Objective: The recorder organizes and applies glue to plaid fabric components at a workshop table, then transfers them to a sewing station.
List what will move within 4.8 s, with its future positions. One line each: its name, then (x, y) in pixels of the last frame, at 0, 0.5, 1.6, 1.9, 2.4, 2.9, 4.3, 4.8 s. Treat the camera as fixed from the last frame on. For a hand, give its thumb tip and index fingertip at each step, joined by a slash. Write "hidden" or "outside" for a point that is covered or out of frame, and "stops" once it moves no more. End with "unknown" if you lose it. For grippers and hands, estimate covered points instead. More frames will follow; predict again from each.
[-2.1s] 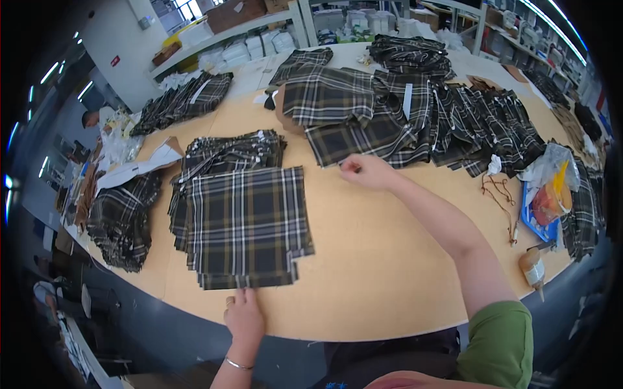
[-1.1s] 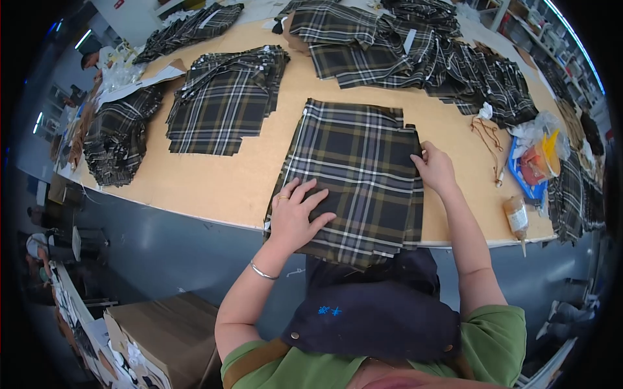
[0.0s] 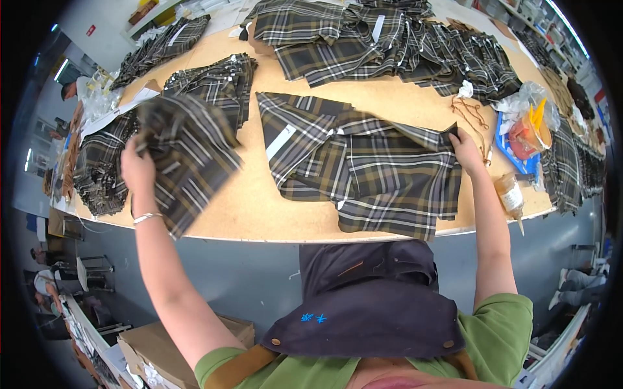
plaid fabric panel with slit and white strip: (360, 165) (351, 168) (365, 150) (360, 148) (361, 150) (346, 153) (354, 156) (355, 155)
folded plaid fabric panel: (190, 160) (179, 153) stops
left hand: (144, 149)/(137, 135) (264, 143)/(252, 140) (217, 212)/(213, 206) (213, 204)/(209, 195) (218, 195)/(215, 185) (295, 200)/(292, 173) (353, 214)/(353, 203) (355, 211)/(353, 206)
right hand: (449, 135)/(449, 134) (438, 131)/(442, 101) (459, 127)/(461, 113) (398, 164)/(399, 147) (396, 162)/(398, 147) (382, 164)/(378, 147) (368, 212)/(370, 205) (371, 214)/(372, 206)

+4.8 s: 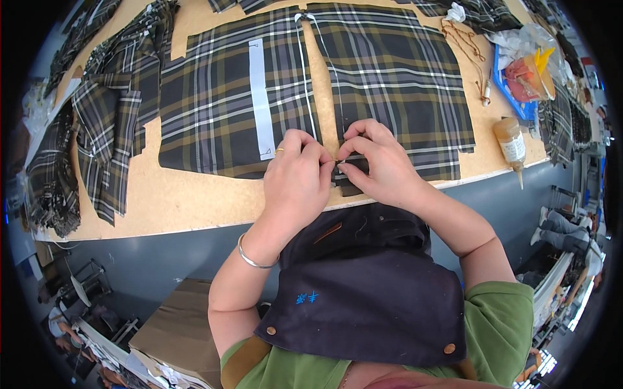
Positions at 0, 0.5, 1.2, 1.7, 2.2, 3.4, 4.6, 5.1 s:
left hand: (325, 167)/(321, 161) (328, 172)/(327, 163) (326, 185)/(333, 174) (324, 185)/(331, 174) (325, 172)/(331, 169) (329, 173)/(321, 160) (315, 196)/(332, 184) (311, 202)/(328, 192)
right hand: (346, 168)/(347, 157) (343, 166)/(346, 161) (359, 176)/(350, 169) (357, 179)/(350, 173) (355, 177)/(352, 170) (354, 185)/(351, 181) (358, 186)/(350, 180) (367, 189)/(352, 184)

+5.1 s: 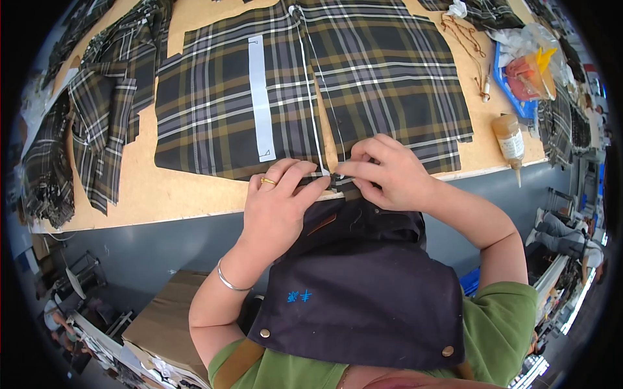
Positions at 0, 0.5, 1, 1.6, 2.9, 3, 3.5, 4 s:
plaid fabric panel with slit and white strip: (311, 89) (313, 90) (315, 91) (316, 90) (343, 147) (326, 155) (274, 102) (283, 107)
left hand: (304, 192)/(322, 181) (324, 172)/(311, 155) (320, 175)/(314, 155) (320, 178)/(326, 170) (314, 249)/(330, 247) (205, 221)/(209, 211) (315, 207)/(281, 145) (295, 179)/(296, 165)
right hand: (362, 180)/(346, 174) (361, 186)/(343, 178) (367, 185)/(344, 177) (361, 179)/(344, 167) (247, 88)/(224, 57) (258, 46)/(231, 30) (396, 83)/(400, 55) (315, 179)/(316, 165)

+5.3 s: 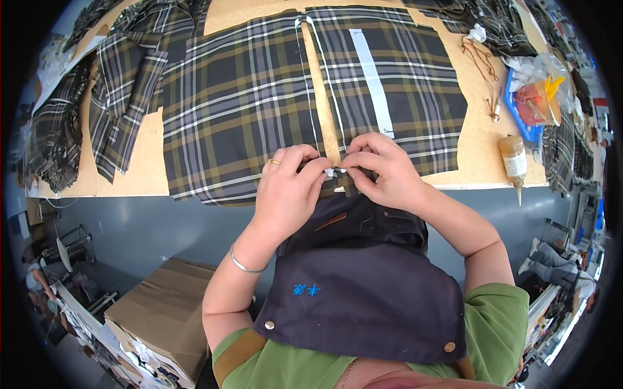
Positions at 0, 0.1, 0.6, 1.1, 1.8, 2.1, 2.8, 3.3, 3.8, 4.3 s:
plaid fabric panel with slit and white strip: (313, 101) (313, 101) (313, 100) (315, 99) (314, 100) (313, 104) (313, 105) (312, 111) stops
amber glue bottle with nozzle: (513, 159) (513, 159) (513, 159) (513, 159) (513, 159) (513, 159) (512, 159) (552, 150) (427, 141) (431, 174)
left hand: (321, 176)/(327, 166) (321, 172)/(327, 164) (311, 186)/(330, 174) (313, 192)/(334, 175) (307, 194)/(332, 176) (309, 195)/(332, 178) (311, 197)/(311, 198) (324, 197)/(329, 198) (329, 197)/(332, 192) (331, 197)/(335, 194)
right hand: (355, 170)/(348, 165) (356, 171)/(348, 165) (359, 177)/(349, 171) (361, 180)/(345, 174) (365, 181)/(348, 173) (365, 185)/(350, 173) (520, 152)/(525, 148) (574, 181)/(552, 127) (440, 166)/(406, 124) (431, 217)/(421, 137)

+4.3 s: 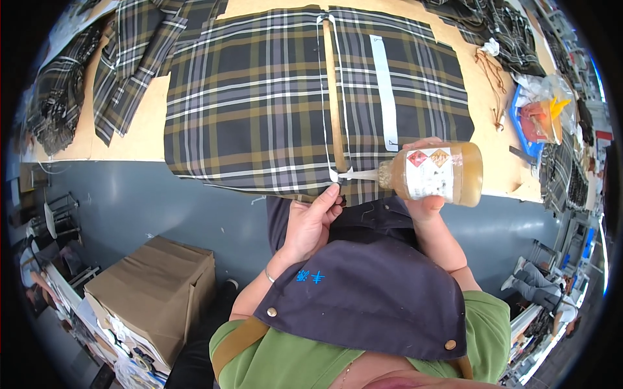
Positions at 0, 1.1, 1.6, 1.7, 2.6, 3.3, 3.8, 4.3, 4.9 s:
plaid fabric panel with slit and white strip: (321, 101) (319, 103) (321, 104) (322, 104) (321, 108) (318, 118) (263, 73) (319, 83) (324, 103)
amber glue bottle with nozzle: (434, 173) (461, 158) (434, 168) (438, 172) (428, 188) outside outside (484, 124) (452, 143)
left hand: (332, 186)/(336, 183) (334, 192)/(334, 182) (332, 191)/(337, 180) (331, 191)/(337, 181) (334, 198)/(332, 186) (349, 208)/(347, 194) (135, 116)/(111, 106) (303, 192)/(306, 172) (346, 186)/(351, 193)
right hand: (432, 213)/(428, 136) (496, 194)/(457, 133) (437, 202)/(430, 135) (437, 207)/(435, 138) (403, 231)/(435, 154) outside outside (505, 128)/(459, 98) (482, 149)/(442, 122)

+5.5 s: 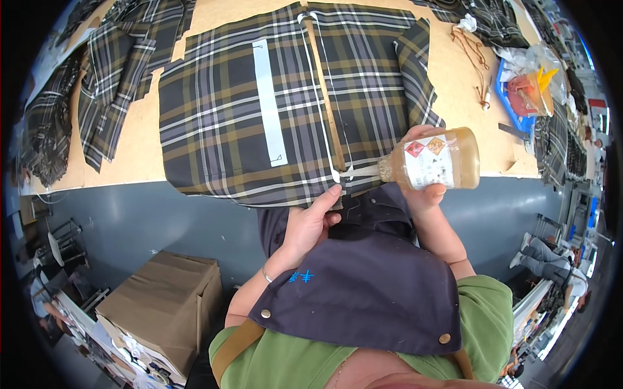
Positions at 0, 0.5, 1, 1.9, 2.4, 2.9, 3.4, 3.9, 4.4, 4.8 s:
plaid fabric panel with slit and white strip: (304, 103) (303, 104) (304, 107) (301, 107) (307, 105) (288, 146) (234, 14) hidden outside outside
folded plaid fabric panel: (112, 91) (112, 91) (112, 91) (112, 91) (112, 91) (112, 91) (112, 91) (112, 91) (114, 88) (231, 114)
amber glue bottle with nozzle: (432, 160) (433, 168) (439, 160) (429, 144) (514, 124) (499, 130) stops
left hand: (335, 186)/(335, 182) (335, 186)/(338, 191) (332, 192)/(335, 189) (328, 191)/(331, 188) (327, 191)/(333, 192) (225, 233)/(203, 155) (156, 120)/(148, 119) (161, 125)/(151, 114) (132, 106)/(129, 106) (261, 138)/(262, 126)
right hand: (436, 193)/(423, 126) (426, 204)/(430, 128) (449, 182)/(427, 129) (447, 158)/(412, 125) (511, 125)/(506, 110) (363, 73)/outside outside outside (298, 85)/(292, 80) (272, 120)/(255, 72)

